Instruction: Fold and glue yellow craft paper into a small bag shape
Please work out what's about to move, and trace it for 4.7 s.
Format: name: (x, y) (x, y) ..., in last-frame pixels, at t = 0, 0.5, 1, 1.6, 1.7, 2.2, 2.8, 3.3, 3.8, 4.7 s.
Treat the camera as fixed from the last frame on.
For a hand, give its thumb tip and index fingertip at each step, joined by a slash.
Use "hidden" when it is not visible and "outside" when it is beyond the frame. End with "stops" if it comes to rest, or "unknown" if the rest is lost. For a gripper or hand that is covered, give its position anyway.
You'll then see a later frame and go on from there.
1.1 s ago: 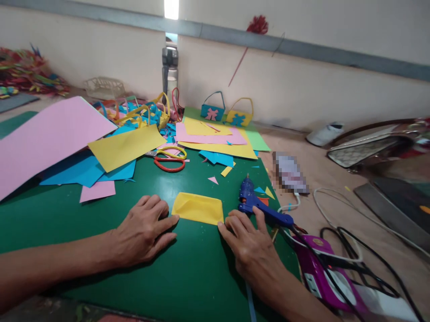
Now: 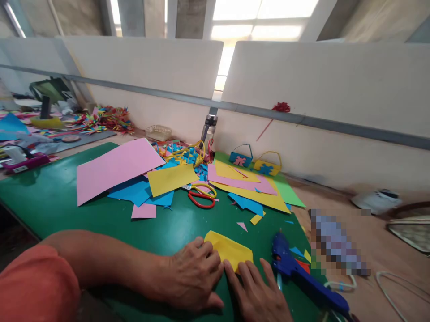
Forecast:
left hand: (225, 313)/(215, 270) (215, 293)/(211, 268) (205, 280)/(202, 264) (204, 279)/(200, 268) (208, 283)/(204, 271) (215, 299)/(215, 265) (210, 295)/(206, 263) outside/(204, 268) outside/(200, 275) (219, 320)/(208, 274)
right hand: (242, 280)/(226, 260) (245, 283)/(229, 270) (254, 292)/(238, 278) (255, 295)/(242, 285) (253, 292)/(241, 284) (237, 282)/(227, 267) (249, 289)/(237, 277) (228, 275)/(213, 253) (227, 270)/(214, 245) (224, 267)/(214, 242)

